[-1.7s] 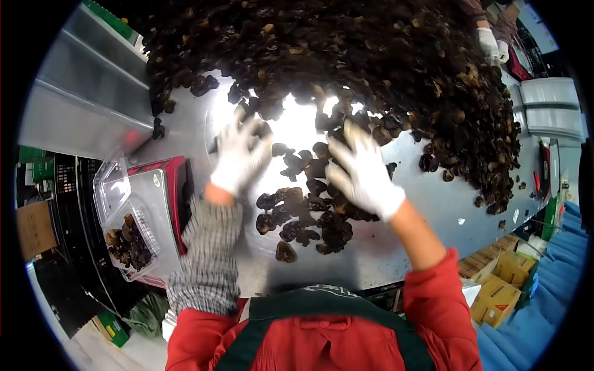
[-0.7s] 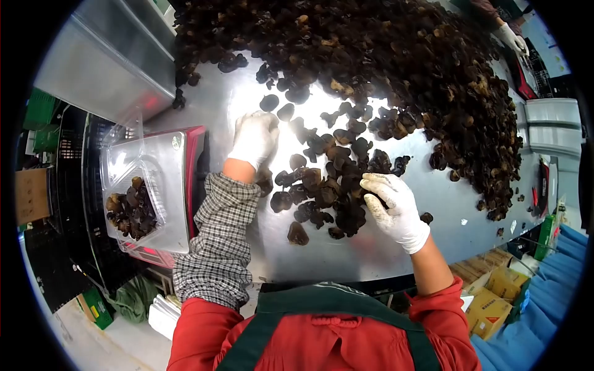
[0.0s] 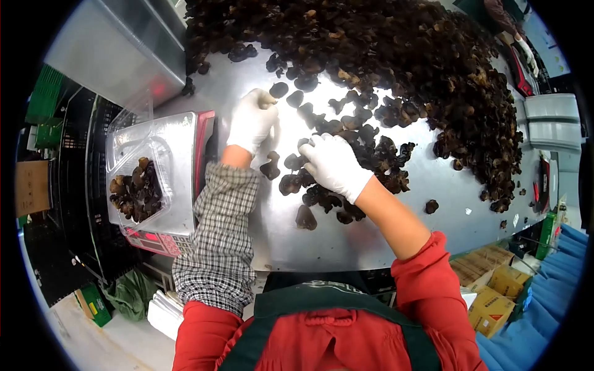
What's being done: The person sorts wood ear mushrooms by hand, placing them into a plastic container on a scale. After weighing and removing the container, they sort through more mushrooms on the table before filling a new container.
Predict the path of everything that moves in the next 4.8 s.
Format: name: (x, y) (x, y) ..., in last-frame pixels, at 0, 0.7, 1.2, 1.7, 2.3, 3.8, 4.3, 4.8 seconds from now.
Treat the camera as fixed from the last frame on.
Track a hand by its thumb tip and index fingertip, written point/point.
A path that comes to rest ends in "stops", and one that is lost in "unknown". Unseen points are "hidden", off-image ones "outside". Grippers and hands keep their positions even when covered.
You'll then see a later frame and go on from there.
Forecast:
small heap of wood ear mushrooms: (348, 172) (348, 172) (348, 172) (342, 178) (365, 177) stops
left hand: (270, 107)/(272, 104) (409, 305)/(428, 295) (292, 176)/(285, 158) (276, 206)/(265, 206) (361, 225)/(368, 218) (362, 137)/(360, 104) (337, 179)/(332, 168) (373, 132)/(368, 128)
right hand: (312, 162)/(307, 154) (444, 283)/(444, 274) (382, 213)/(375, 199) (347, 194)/(346, 183) (353, 234)/(352, 213) (403, 124)/(396, 106) (383, 117)/(379, 113) (445, 228)/(443, 225)

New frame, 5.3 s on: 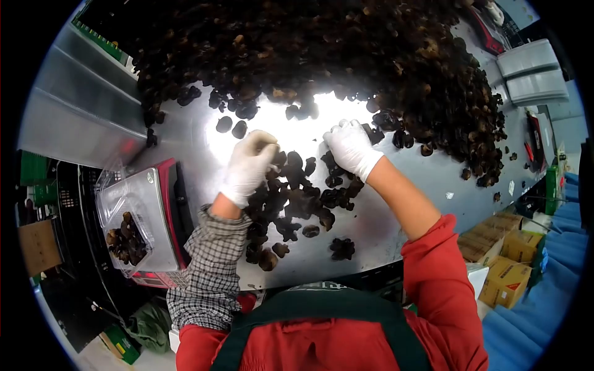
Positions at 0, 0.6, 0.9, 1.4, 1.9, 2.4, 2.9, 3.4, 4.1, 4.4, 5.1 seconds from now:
small heap of wood ear mushrooms: (292, 197) (292, 197) (292, 197) (292, 197) (292, 197) (292, 197) (292, 197) (279, 211) (295, 208) (286, 213) (296, 208)
round dark wood ear piece: (403, 201) (403, 201) (403, 201) (403, 201) (403, 201) (403, 201) (350, 214) hidden hidden hidden hidden
left hand: (274, 146)/(277, 145) (312, 135)/(311, 136) (339, 144)/(341, 145) (371, 275)/(382, 261) (332, 213)/(335, 202) (404, 201)/(406, 193) (287, 264)/(280, 245) (275, 252)/(233, 222) (243, 223)/(215, 190) (239, 200)/(214, 173) (233, 196)/(213, 174)
right hand: (333, 145)/(333, 143) (360, 148)/(358, 148) (444, 257)/(444, 253) (372, 170)/(368, 159) (444, 251)/(443, 249) (455, 273)/(457, 268) (357, 224)/(351, 210) (330, 204)/(313, 186) (332, 148)/(316, 130) (289, 173)/(271, 174) (294, 120)/(275, 115)

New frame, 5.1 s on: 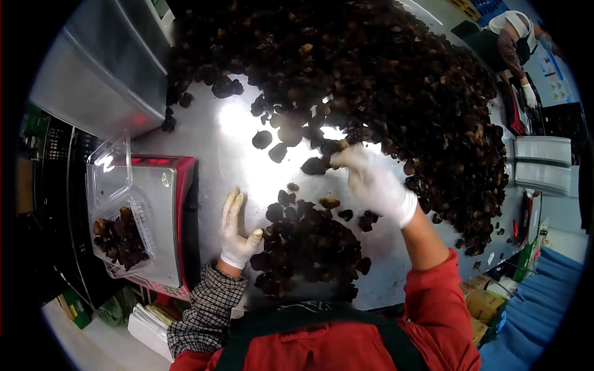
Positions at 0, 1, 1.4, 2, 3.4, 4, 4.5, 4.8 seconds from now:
left hand: (265, 230)/(242, 194) (265, 195)/(250, 177) (281, 170)/(280, 167) (336, 191)/(334, 158) (263, 135)/(259, 126) (272, 128)/(269, 126) (282, 145)/(280, 141) (304, 185)/(300, 185)
right hand: (353, 173)/(336, 162) (432, 248)/(428, 245) (425, 329)/(425, 324) (431, 286)/(435, 278) (348, 141)/(350, 139) (374, 161)/(375, 162) (429, 307)/(435, 300) (434, 302)/(439, 293)

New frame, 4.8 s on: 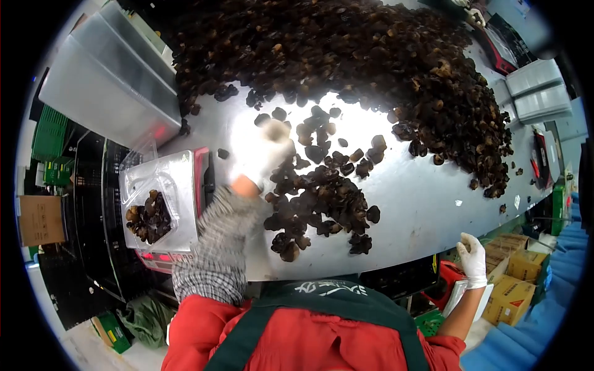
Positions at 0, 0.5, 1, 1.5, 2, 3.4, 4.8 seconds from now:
left hand: (290, 138)/(288, 140) (261, 214)/(261, 208) (269, 131)/(268, 122) (277, 119)/(278, 121) (321, 229)/(324, 225) (311, 166)/(304, 152) (286, 206)/(275, 188)
right hand: (459, 245)/(463, 235) (297, 148)/(294, 144) (424, 231)/(422, 222) (455, 257)/(458, 249) (344, 135)/(341, 124) (425, 197)/(428, 196) (336, 182)/(318, 171)

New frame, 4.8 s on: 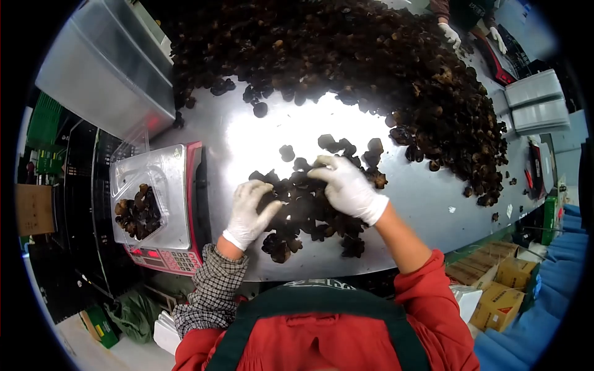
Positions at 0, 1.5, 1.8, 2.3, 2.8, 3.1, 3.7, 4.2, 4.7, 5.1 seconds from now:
small heap of wood ear mushrooms: (311, 204) (311, 194) (311, 194) (311, 194) (311, 194) (310, 198) (315, 185) (307, 178) stops
handful of wood ear mushrooms: hidden hidden hidden hidden hidden hidden hidden (234, 198) (148, 198) (141, 211)
handful of wood ear mushrooms: hidden hidden hidden hidden hidden hidden hidden (369, 191) (303, 201) (238, 194)
left hand: (279, 206)/(269, 187) (277, 260)/(244, 221) (278, 257)/(247, 219) (278, 257)/(248, 221) (280, 253)/(251, 211) (288, 263)/(274, 216) (303, 226)/(316, 204) (225, 206)/(226, 198) (144, 222)/(125, 199) (106, 233)/(102, 225)
right hand: (332, 184)/(314, 172) (368, 247)/(377, 227) (370, 180)/(372, 174) (424, 209)/(422, 209) (367, 237)/(392, 199) (343, 256)/(357, 212) (334, 229)/(321, 205) (370, 195)/(370, 173) (295, 203)/(284, 184) (222, 195)/(217, 187)

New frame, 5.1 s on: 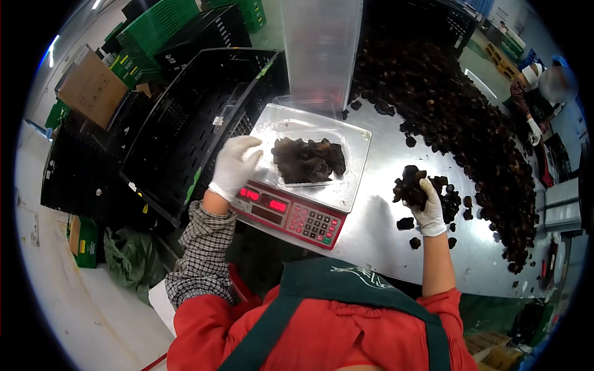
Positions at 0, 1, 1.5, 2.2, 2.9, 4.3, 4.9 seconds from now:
handful of wood ear mushrooms: (411, 187) (308, 142) (319, 154) stops
brown wood ear piece: hidden (262, 138) (283, 167) (376, 173) stops
left hand: (259, 152)/(258, 143) (242, 130)/(247, 128) (261, 159)/(265, 156) (316, 210)/(319, 198) (285, 130)/(288, 122) (224, 154)/(223, 147) (252, 146)/(252, 139)
right hand: (421, 179)/(411, 174) (301, 148)/(304, 126) (395, 149)/(398, 145) (422, 221)/(420, 216) (419, 221)/(427, 200) (353, 164)/(356, 150) (412, 205)/(407, 193)

